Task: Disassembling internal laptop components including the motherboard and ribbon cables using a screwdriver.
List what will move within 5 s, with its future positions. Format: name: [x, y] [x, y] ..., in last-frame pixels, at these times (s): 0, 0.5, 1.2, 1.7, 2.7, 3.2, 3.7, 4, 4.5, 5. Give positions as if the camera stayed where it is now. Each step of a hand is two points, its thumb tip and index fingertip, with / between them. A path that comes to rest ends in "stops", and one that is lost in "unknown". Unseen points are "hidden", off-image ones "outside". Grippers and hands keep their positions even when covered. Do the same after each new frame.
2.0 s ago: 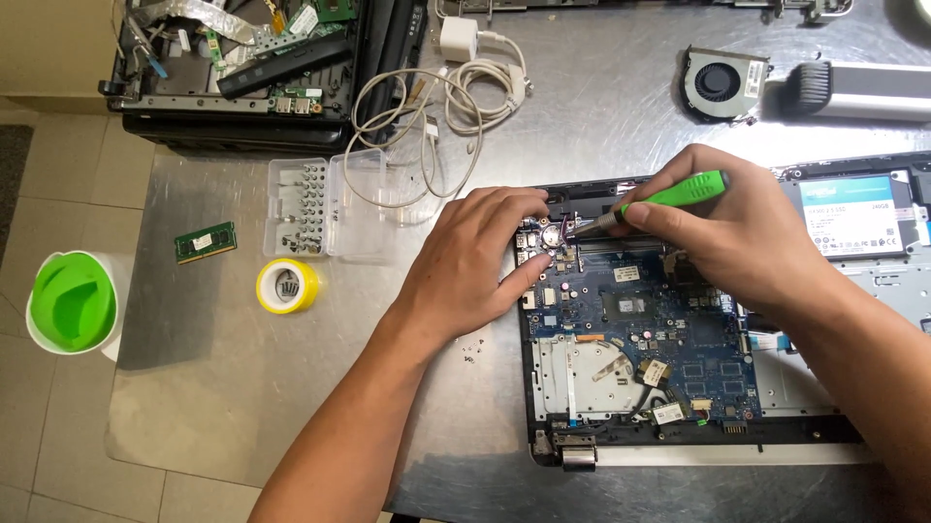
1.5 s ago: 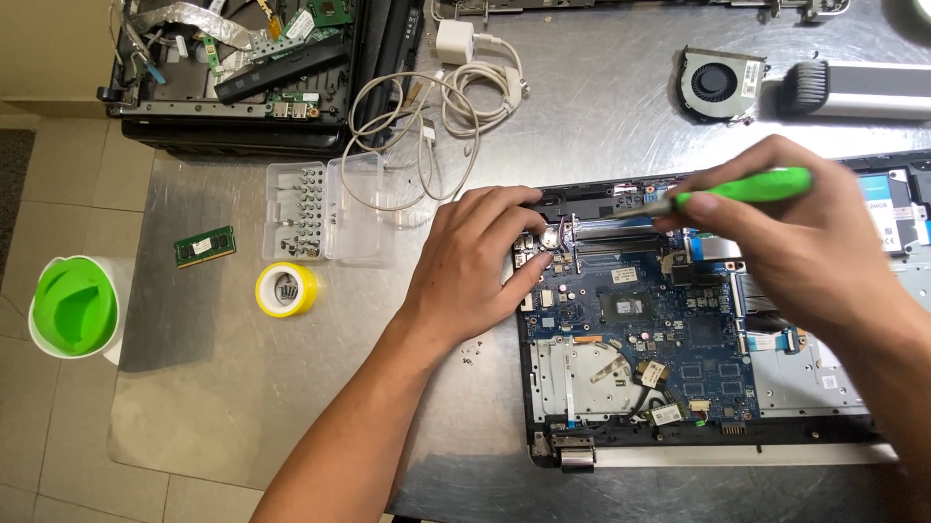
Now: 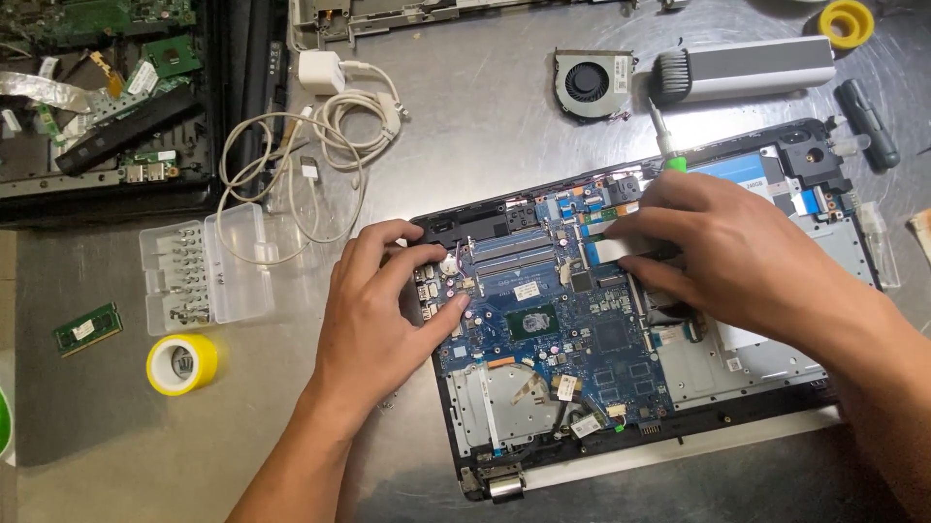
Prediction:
green-handled screwdriver: [672, 160] [794, 167] [862, 272] [863, 274] [754, 174] [693, 162] [690, 162] [693, 162] [694, 160] [709, 152]
left hand: [460, 297]/[439, 253] [540, 273]/[544, 254] [600, 232]/[592, 249] [610, 238]/[588, 259] [493, 263]/[471, 227] [453, 343]/[428, 231] [457, 368]/[432, 231] [455, 360]/[434, 230] stops
right hand: [629, 269]/[614, 237] [708, 266]/[704, 239] [767, 265]/[766, 240] [768, 269]/[769, 238] [684, 281]/[684, 245] [650, 270]/[631, 226] [643, 262]/[631, 231] [644, 258]/[634, 232] [648, 256]/[642, 232] [652, 254]/[648, 226]

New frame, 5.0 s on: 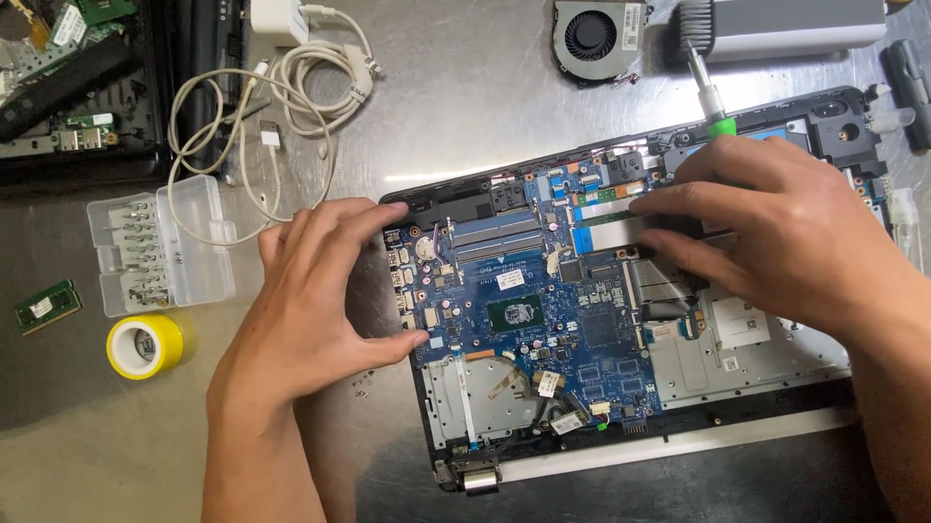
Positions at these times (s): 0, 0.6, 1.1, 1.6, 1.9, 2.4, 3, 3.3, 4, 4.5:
green-handled screwdriver: [720, 123] [775, 123] [797, 115] [794, 117] [791, 117] [781, 119] [780, 119] [775, 122] stops
narrow white ribbon cable with blue ends: [604, 209] [604, 209] [637, 208] stops
left hand: [420, 343]/[400, 212] [564, 191]/[571, 178] [581, 203]/[603, 213] [605, 193]/[595, 202] [604, 197]/[595, 206] [598, 193]/[599, 202] [613, 195]/[600, 203] [607, 194]/[603, 206] [626, 206]/[599, 206] [613, 210]/[588, 222]
right hand: [645, 240]/[642, 208] [696, 217]/[688, 200] [713, 198]/[705, 197] [710, 204]/[704, 199] [709, 203]/[704, 197] [701, 206]/[696, 200] stops

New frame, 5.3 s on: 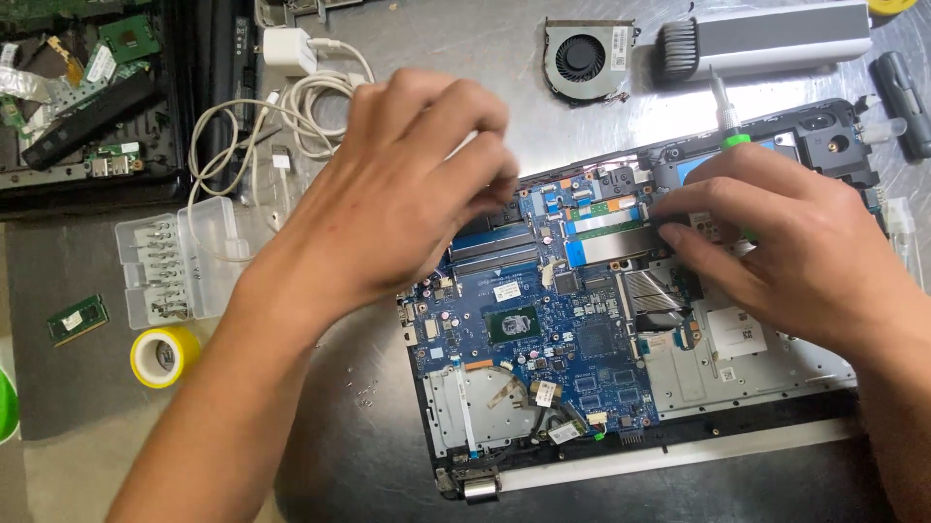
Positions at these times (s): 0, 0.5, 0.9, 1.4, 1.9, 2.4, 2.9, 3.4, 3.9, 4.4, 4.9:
green-handled screwdriver: [735, 138] [630, 114] [620, 113] [608, 118] [605, 121] [604, 125] [610, 121] [631, 128] [654, 134] [852, 240] outside
narrow white ribbon cable with blue ends: [605, 221] [585, 223] [583, 222] [575, 222] [578, 224] [579, 225] [582, 221] [586, 222] [600, 214] stops
left hand: [502, 196]/[495, 181] [406, 388]/[370, 252] [409, 385]/[370, 242] [411, 374]/[382, 243] [424, 385]/[390, 241] [422, 387]/[399, 245] [426, 383]/[404, 253] [423, 385]/[403, 253] [419, 389]/[393, 250] [416, 385]/[404, 260] [416, 387]/[405, 259]
right hand: [669, 237]/[660, 212] [598, 239]/[590, 204] [597, 230]/[591, 205] [588, 237]/[588, 213] [590, 235]/[600, 216] [588, 232]/[599, 215] [592, 223]/[603, 214] [607, 242]/[604, 213] [623, 256]/[619, 217] [838, 281]/[755, 246] outside

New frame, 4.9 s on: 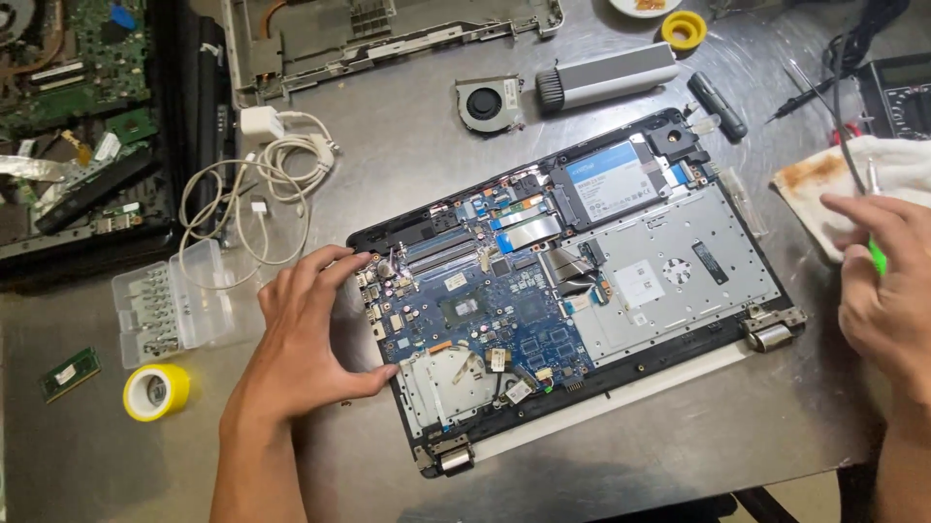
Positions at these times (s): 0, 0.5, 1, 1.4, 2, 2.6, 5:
green-handled screwdriver: [876, 240] [814, 218] [865, 212] hidden hidden hidden hidden
left hand: [392, 375]/[369, 260] [388, 377]/[353, 253] [388, 366]/[342, 245] [387, 362]/[345, 245] [386, 352]/[326, 248] [383, 371]/[324, 253] [287, 383]/[287, 342]
right hand: [861, 252]/[831, 204] [823, 255]/[771, 237] [853, 240]/[817, 226] [797, 189]/[795, 161] [756, 177]/[755, 142] [558, 266]/[543, 214] [658, 300]/[669, 316]

